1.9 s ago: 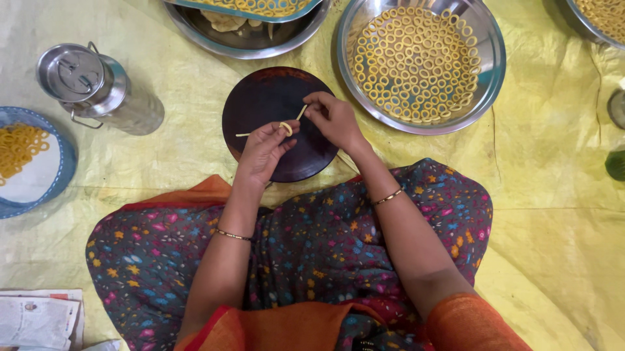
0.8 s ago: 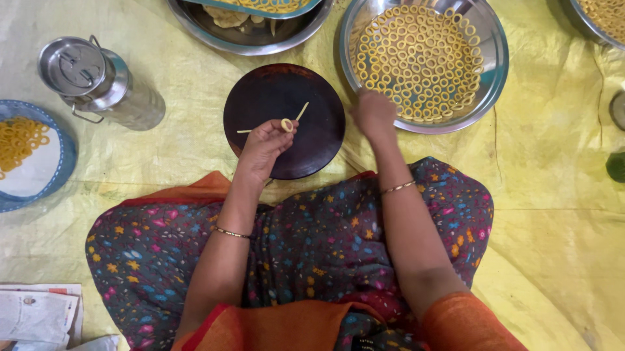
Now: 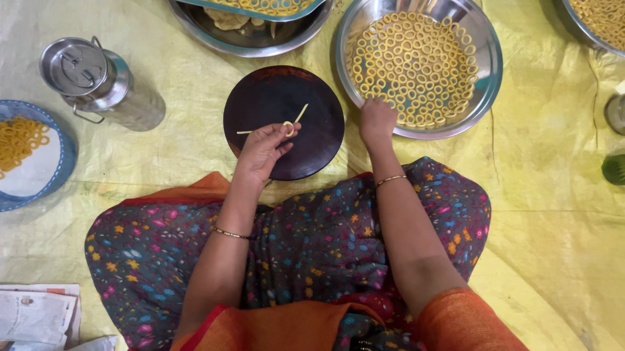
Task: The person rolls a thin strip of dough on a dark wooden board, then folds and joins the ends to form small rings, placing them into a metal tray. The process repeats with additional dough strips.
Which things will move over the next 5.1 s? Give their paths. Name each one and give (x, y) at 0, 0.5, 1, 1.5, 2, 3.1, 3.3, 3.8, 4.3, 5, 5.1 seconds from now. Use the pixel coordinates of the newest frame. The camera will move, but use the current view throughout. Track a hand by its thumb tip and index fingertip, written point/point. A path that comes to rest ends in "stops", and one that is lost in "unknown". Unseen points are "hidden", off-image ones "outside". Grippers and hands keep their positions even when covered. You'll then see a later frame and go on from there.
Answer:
thin dough strip: (299, 116) (299, 116) (299, 116) (299, 116) (299, 116) (299, 116) (299, 116) (299, 116) (299, 116) (277, 139) (276, 139)
left hand: (285, 128)/(290, 128) (282, 123)/(286, 134) (292, 134)/(296, 130) (347, 130)/(344, 128) (371, 112)/(372, 112) (370, 116)/(368, 115) (372, 120)/(370, 116) (374, 114)/(373, 114) (289, 150)/(289, 142) (252, 143)/(250, 128) (251, 142)/(249, 129)
right hand: (371, 112)/(372, 107) (357, 114)/(358, 111) (359, 111)/(359, 110) (443, 59)/(452, 51) (467, 46)/(464, 47) (455, 47)/(452, 46) (448, 49)/(448, 47) (442, 50)/(445, 47) (323, 99)/(323, 89) (312, 119)/(300, 105) (309, 118)/(302, 109)

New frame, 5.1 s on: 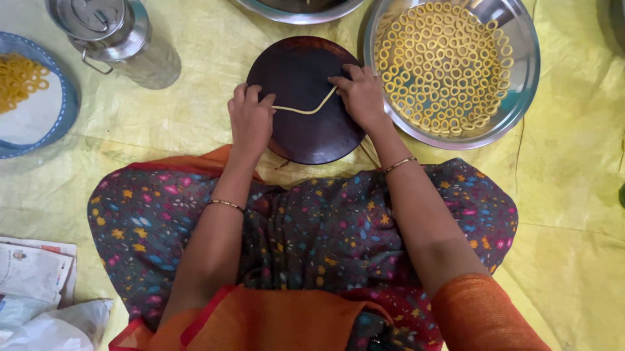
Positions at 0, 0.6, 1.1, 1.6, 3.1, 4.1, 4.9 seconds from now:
thin dough strip: (306, 112) (310, 101) (311, 100) (316, 95) hidden (304, 114) (313, 108)
left hand: (273, 110)/(273, 95) (270, 105)/(267, 100) (277, 103)/(274, 97) (318, 100)/(317, 83) (325, 86)/(328, 90) (324, 90)/(325, 93) (327, 91)/(329, 90)
right hand: (338, 92)/(332, 81) (357, 102)/(357, 99) (349, 100)/(349, 96) (352, 85)/(353, 79) (331, 85)/(335, 77) (330, 94)/(330, 90) (332, 92)/(330, 73)

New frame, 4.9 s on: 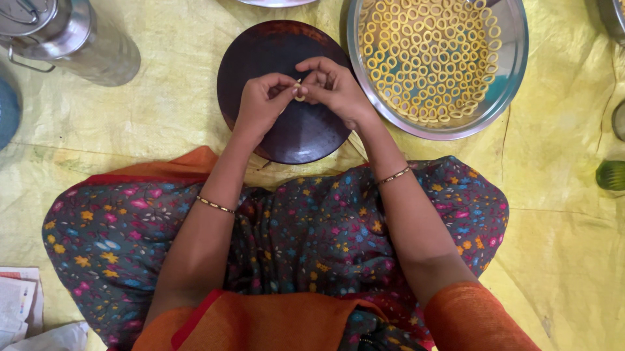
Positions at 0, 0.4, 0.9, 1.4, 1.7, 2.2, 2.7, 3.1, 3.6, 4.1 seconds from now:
thin dough strip: (282, 111) (280, 113) (295, 84) (281, 109) stops
small dough ring: (299, 94) (299, 90) (298, 99) (271, 65) (270, 70) (270, 74) (275, 75) (282, 67) (280, 73) (279, 73)
left hand: (296, 89)/(298, 88) (298, 96)/(297, 93) (295, 93)/(296, 99) (259, 65)/(264, 67) (263, 68)/(269, 71) (263, 66)/(266, 75) (268, 67)/(271, 74) (279, 73)/(283, 66) (279, 72)/(282, 72) (281, 80)/(282, 75)
right hand: (302, 91)/(299, 70) (304, 91)/(302, 72) (301, 94)/(295, 77) (319, 64)/(320, 52) (319, 64)/(320, 54) (316, 68)/(318, 57) (314, 70)/(316, 60) (312, 69)/(315, 60) (310, 72)/(312, 62) (308, 77)/(310, 65)

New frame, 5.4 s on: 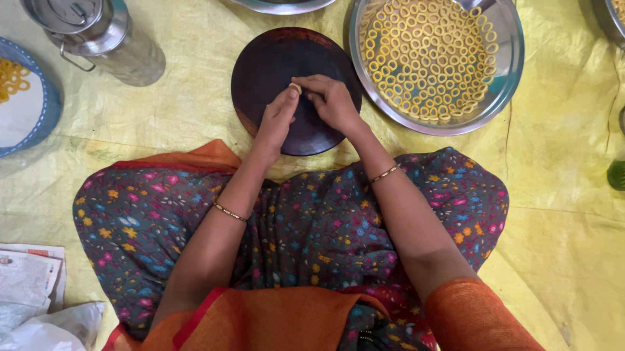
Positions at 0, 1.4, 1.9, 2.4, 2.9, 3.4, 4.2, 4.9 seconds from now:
thin dough strip: (295, 105) (295, 105) (295, 105) (295, 105) (295, 105) (295, 105) (283, 110) (280, 97)
small dough ring: (295, 89) (299, 90) (344, 68) hidden hidden hidden hidden hidden
left hand: (293, 92)/(298, 86) (280, 88)/(301, 92) (294, 95)/(299, 93) (291, 95)/(280, 78) (288, 93)/(280, 78) (272, 88)/(272, 84) (266, 107)/(267, 105) (258, 104)/(257, 102)
right hand: (310, 96)/(294, 77) (301, 96)/(300, 80) (347, 70)/(350, 67) (386, 84)/(389, 84) (382, 88)/(384, 87) (356, 65)/(357, 56) (309, 90)/(307, 87) (311, 93)/(308, 84)

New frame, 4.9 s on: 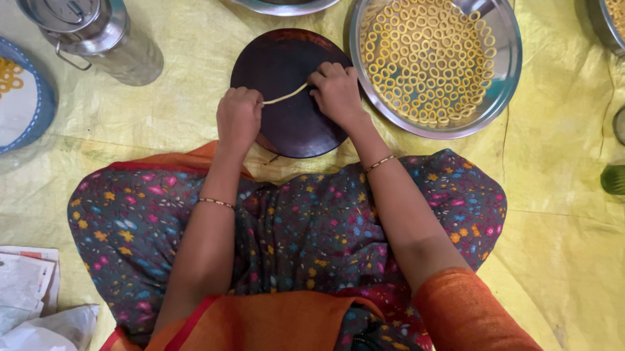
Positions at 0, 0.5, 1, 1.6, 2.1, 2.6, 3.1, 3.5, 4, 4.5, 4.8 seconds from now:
thin dough strip: (284, 98) (282, 99) (286, 104) (285, 92) (298, 102) (294, 88) (298, 102) (330, 121) (322, 107) (328, 122) (326, 103)
left hand: (260, 104)/(259, 102) (256, 103)/(257, 102) (258, 101)/(254, 93) (343, 99)/(335, 58) (345, 130)/(342, 86) (346, 78)/(333, 37) (345, 124)/(345, 83) (325, 141)/(311, 95) (317, 99)/(304, 58) (326, 139)/(325, 99) (327, 96)/(316, 54)
right hand: (314, 93)/(311, 84) (307, 91)/(308, 83) (336, 95)/(340, 83) (365, 76)/(370, 64) (362, 76)/(367, 64) (361, 77)/(366, 63) (360, 79)/(365, 65) (358, 80)/(363, 65) (355, 81)/(359, 67) stops

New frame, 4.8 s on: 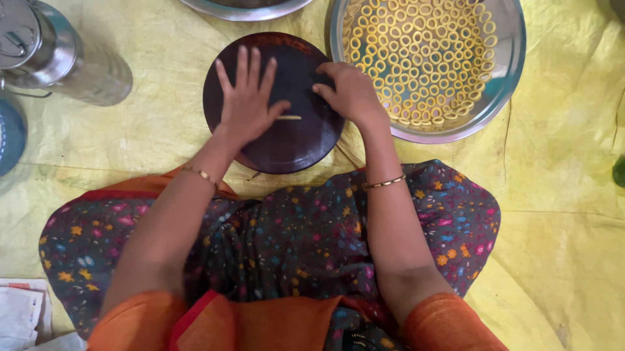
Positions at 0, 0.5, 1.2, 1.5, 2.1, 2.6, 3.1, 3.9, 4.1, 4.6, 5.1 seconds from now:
thin dough strip: (283, 117) (250, 132) (258, 130) (264, 133) (281, 118) (262, 113) (268, 114) (280, 120) (280, 113) (267, 107) (269, 108)
left hand: (290, 105)/(274, 59) (318, 142)/(314, 99) (329, 139)/(326, 96) (330, 156)/(335, 114) (271, 105)/(264, 101) (241, 121)/(235, 108) (269, 125)/(265, 101) (276, 114)/(283, 124) (275, 116)/(279, 121) (264, 102)/(269, 103) (264, 105)/(269, 104)
right hand: (315, 87)/(320, 70) (321, 81)/(328, 66) (331, 66)/(349, 40) (327, 70)/(345, 41) (308, 107)/(306, 95) (299, 107)/(298, 105) (291, 106)/(291, 99) (293, 94)/(291, 85) (292, 93)/(292, 85) (273, 109)/(269, 98) (269, 98)/(270, 84)

